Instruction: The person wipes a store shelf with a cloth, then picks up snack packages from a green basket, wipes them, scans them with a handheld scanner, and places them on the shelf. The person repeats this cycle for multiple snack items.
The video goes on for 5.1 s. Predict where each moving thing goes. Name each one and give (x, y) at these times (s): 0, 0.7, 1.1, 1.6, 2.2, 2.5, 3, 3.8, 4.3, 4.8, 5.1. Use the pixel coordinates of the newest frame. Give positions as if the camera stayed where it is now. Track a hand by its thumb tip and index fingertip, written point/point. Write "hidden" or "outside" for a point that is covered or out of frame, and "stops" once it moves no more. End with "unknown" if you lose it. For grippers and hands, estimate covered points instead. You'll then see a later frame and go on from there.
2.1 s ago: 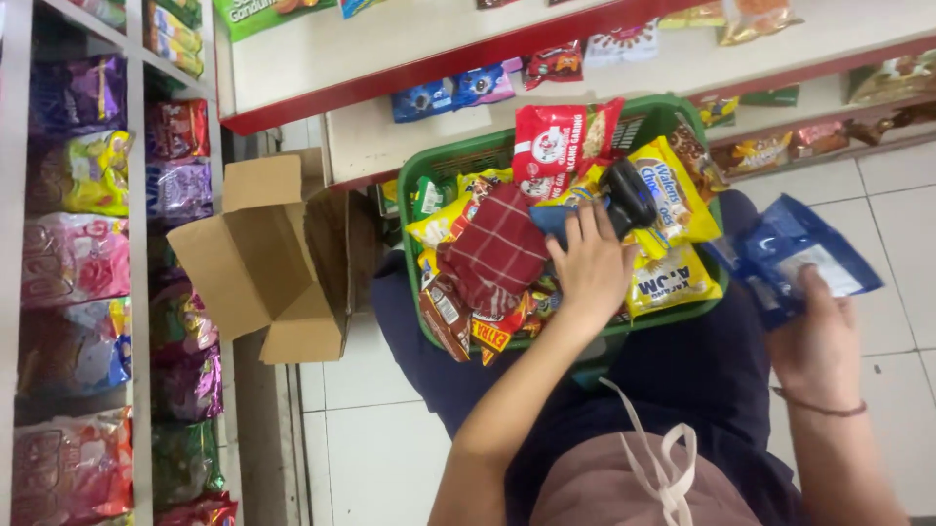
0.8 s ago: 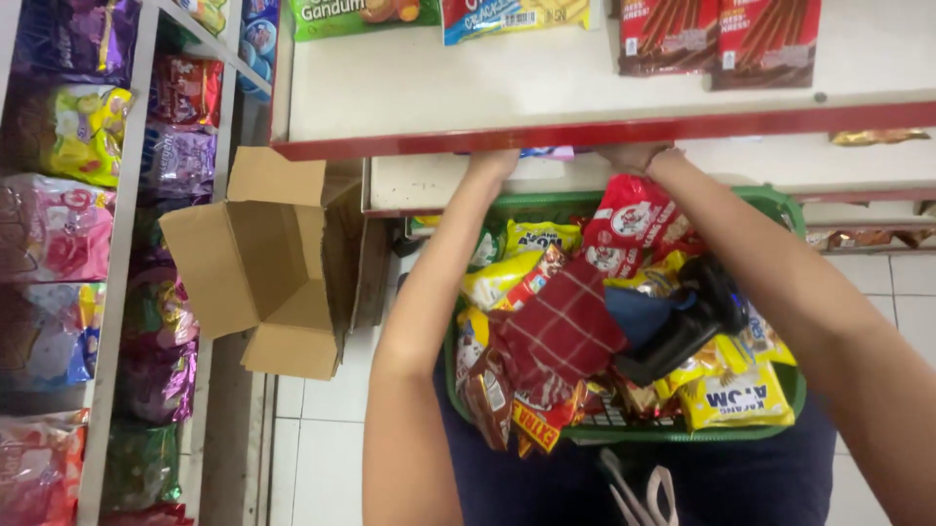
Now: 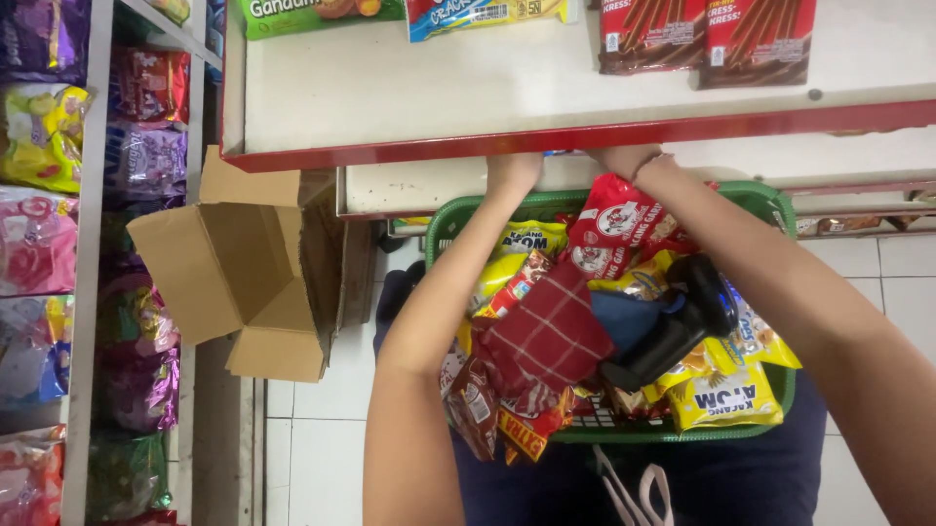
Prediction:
blue mini Oreo packet: (557, 152) (549, 153) (548, 182) stops
blue mini Oreo packet: hidden hidden hidden hidden (539, 365) (539, 365) (539, 365) (529, 354) (704, 488) outside (586, 472)
black handheld barcode scanner: (680, 324) (680, 324) (680, 324) (680, 324) (680, 324) (680, 324) (652, 305) (436, 415) (478, 425) (537, 399) (485, 376)
dark red plaid cloth: (544, 330) (544, 330) (561, 320) (469, 331) (548, 241) (597, 217) (576, 237) stops
blue cloth: (626, 319) (626, 319) (626, 319) (573, 322) (681, 249) (736, 261) (775, 274) (631, 301) (636, 314) stops
left hand: (534, 136)/(536, 136) (529, 165)/(511, 146) (550, 376)/(563, 320) (465, 371)/(454, 340) (525, 272)/(514, 249) (591, 277)/(582, 243) (630, 349)/(622, 288) (471, 430)/(465, 410) (537, 469)/(516, 430) (606, 460)/(574, 431) (563, 433)/(527, 397)
right hand: (574, 137)/(576, 121) (590, 145)/(599, 118) (657, 311)/(676, 300) (594, 332)/(600, 300) (705, 260)/(706, 228) (762, 297)/(785, 262) (786, 304)/(812, 295) (541, 339)/(540, 309) (691, 392)/(652, 373) (623, 497)/(591, 410) (590, 470)/(574, 405)

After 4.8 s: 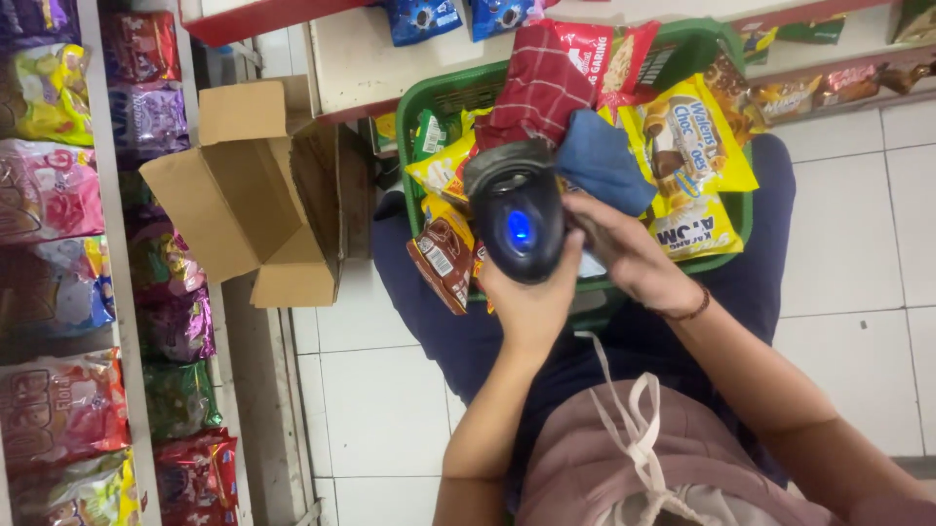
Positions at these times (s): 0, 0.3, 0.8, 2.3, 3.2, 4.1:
blue mini Oreo packet: (588, 251) (560, 240) (571, 244) (688, 157) (509, 130) (522, 20)
black handheld barcode scanner: (518, 216) (471, 211) (485, 202) (564, 243) (563, 231) (563, 231)
left hand: (579, 238)/(549, 220) (540, 229)/(506, 206) (534, 225)/(518, 200) (565, 279)/(537, 239) (509, 141)/(490, 120) (515, 36)/(494, 1)
right hand: (595, 258)/(563, 202) (570, 268)/(550, 213) (599, 240)/(577, 240) (718, 162)/(697, 138) (575, 89)/(583, 16) (537, 25)/outside

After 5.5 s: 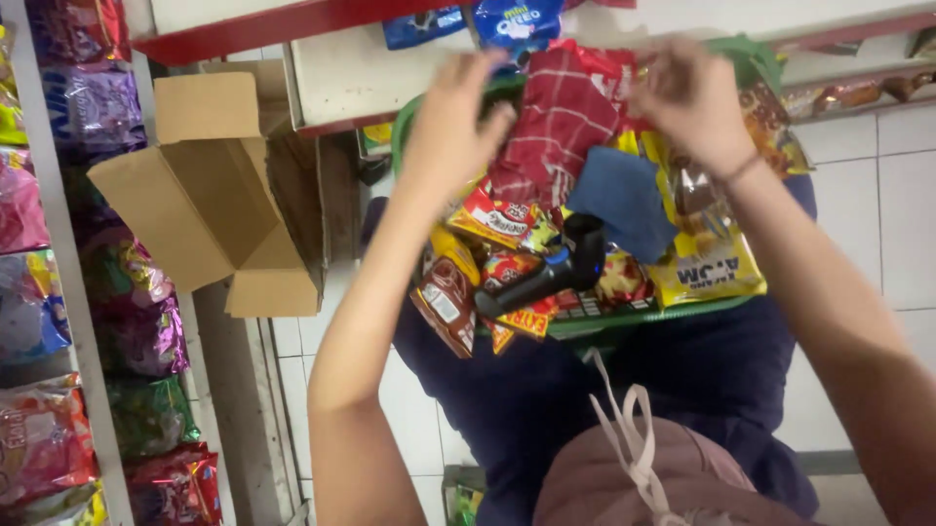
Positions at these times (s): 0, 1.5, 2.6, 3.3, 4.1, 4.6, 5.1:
dark red plaid cloth: (559, 129) (750, 269) stops
blue cloth: (623, 202) (816, 189) (866, 180) (662, 282) (520, 272) (471, 179) (460, 189)
red cereal packet with silver back: (497, 216) (525, 203) (555, 244) (680, 389) (824, 318) (727, 239) (681, 259)
yellow Kacang Atom packet: (445, 202) (445, 202) (445, 202) (445, 202) (445, 202) (445, 202) (495, 220)
left hand: (507, 113)/(500, 56) (532, 218)/(500, 166) (565, 251)/(560, 224) (580, 294)/(607, 274) (464, 271)/(499, 239) (476, 200)/(469, 169) (463, 185)/(445, 163)
right hand: (622, 98)/(635, 64) (759, 233)/(780, 222) (868, 200)/(921, 190) (672, 332)/(669, 280) (777, 268)/(821, 228) (732, 200)/(724, 183) (616, 236)/(621, 196)

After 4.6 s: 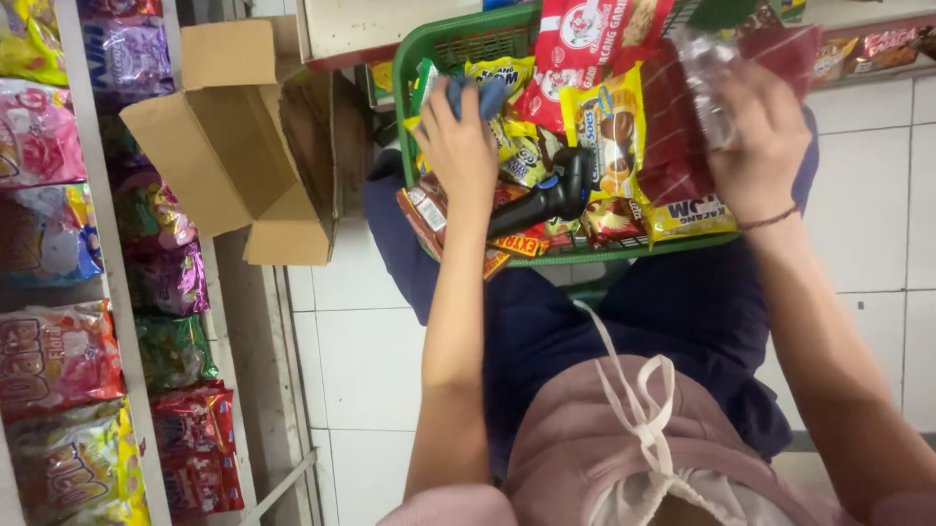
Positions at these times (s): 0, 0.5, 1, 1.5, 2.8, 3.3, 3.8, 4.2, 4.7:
blue cloth: (477, 96) (466, 109) (429, 129) (428, 125) (423, 110) (418, 109) (413, 111) (467, 123) (488, 125)
red cereal packet with silver back: (709, 88) (674, 126) (705, 125) stops
yellow Kacang Atom packet: (505, 146) (500, 148) (452, 104) (447, 100) (451, 61) (434, 54) (429, 63) (513, 90) (532, 139)
red Biskuat Bites packet: hidden hidden hidden hidden (617, 100) (588, 101) stops
red Good Time cookie packet: hidden hidden hidden hidden hidden hidden hidden (584, 131) (658, 124)
left hand: (481, 122)/(475, 84) (469, 106)/(453, 82) (431, 115)/(408, 106) (423, 101)/(398, 96) (419, 77)/(404, 75) (401, 70)/(386, 71) (391, 78)/(378, 77) (465, 88)/(452, 81) (485, 109)/(476, 81)
right hand: (731, 110)/(722, 85) (616, 159)/(624, 119) (528, 163)/(522, 139) (501, 158)/(501, 154) (634, 66)/(639, 57) (500, 148)/(489, 148) (513, 138)/(507, 132) (613, 119)/(615, 108) (659, 132)/(673, 96)

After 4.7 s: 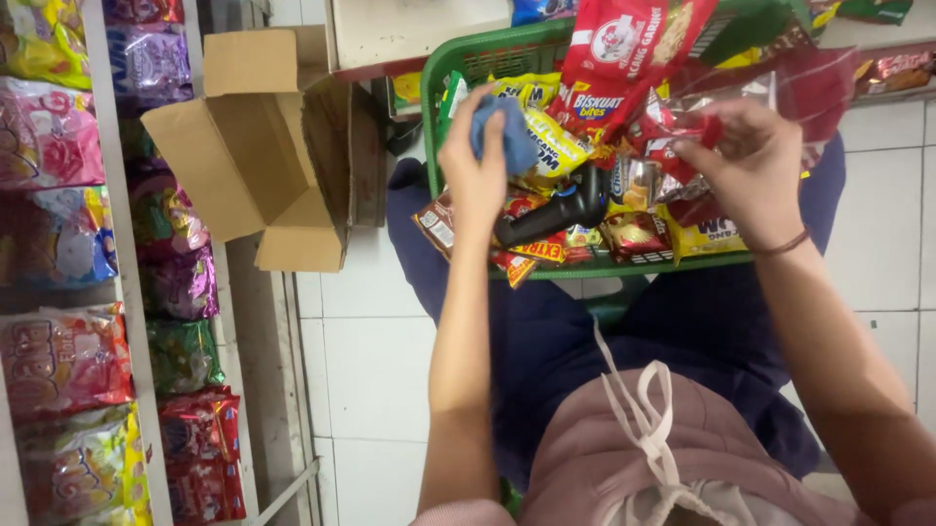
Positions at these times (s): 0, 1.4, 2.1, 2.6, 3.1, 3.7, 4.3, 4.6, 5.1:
blue cloth: (505, 134) (711, 215) (743, 220) (664, 221) (872, 371) (898, 272) (848, 250) (783, 274) (698, 167)
red cereal packet with silver back: (724, 117) (724, 117) (724, 117) (724, 117) (724, 117) (724, 117) (724, 117) (724, 117) (720, 146)
yellow Kacang Atom packet: (547, 149) (575, 144) stops
red Good Time cookie packet: (676, 137) (694, 211) (685, 187) (685, 205) (706, 197) (700, 238) (695, 277) (773, 264) (848, 264)
left hand: (502, 118)/(493, 91) (647, 252)/(626, 196) (677, 246)/(675, 183) (640, 237)/(611, 193) (667, 317)/(698, 301) (703, 295)/(725, 242) (669, 298)/(685, 251) (648, 299)/(672, 257) (678, 222)/(711, 154)
right hand: (676, 145)/(692, 110) (676, 202)/(646, 185) (734, 188)/(678, 171) (768, 178)/(715, 153) (738, 198)/(716, 170) (744, 203)/(663, 191) (726, 249)/(661, 240) (875, 249)/(780, 216) (878, 261)/(851, 224)

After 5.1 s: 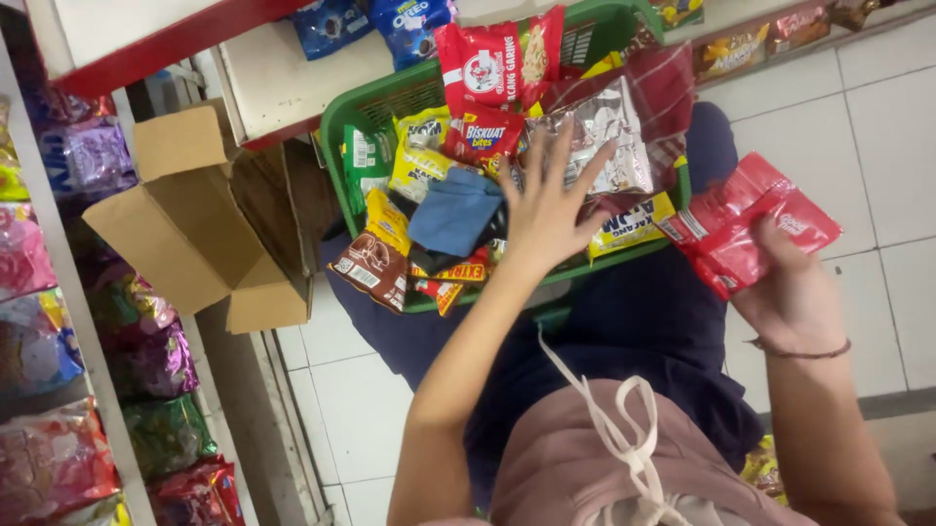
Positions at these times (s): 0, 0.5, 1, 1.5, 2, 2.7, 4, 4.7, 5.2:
black handheld barcode scanner: (446, 256) (446, 256) (446, 256) (446, 256) (446, 256) (446, 256) (446, 256) (446, 256) (485, 237)
dark red plaid cloth: (655, 99) (655, 99) (645, 89) (634, 208) (584, 240) (612, 284) (555, 138) (568, 148) (568, 148)
red cereal packet with silver back: (597, 140) (446, 132) (456, 140) stops
red Good Time cookie packet: (749, 225) (751, 219) (748, 233) (660, 268) (657, 239) (637, 224) (766, 183) (608, 224) (631, 191)
left hand: (596, 213)/(602, 145) (499, 177)/(489, 110) (629, 142)/(632, 77) (647, 245)/(638, 202) (629, 266)/(636, 227) (629, 287)/(595, 254) (638, 153)/(615, 90) (574, 205)/(595, 175) (505, 250)/(499, 232)
right hand: (770, 218)/(746, 184) (767, 211)/(754, 180) (793, 225)/(757, 197) (688, 251)/(634, 223) (706, 227)/(636, 195) (642, 220)/(629, 176) (853, 187)/(785, 133) (616, 237)/(603, 188) (648, 186)/(631, 172)

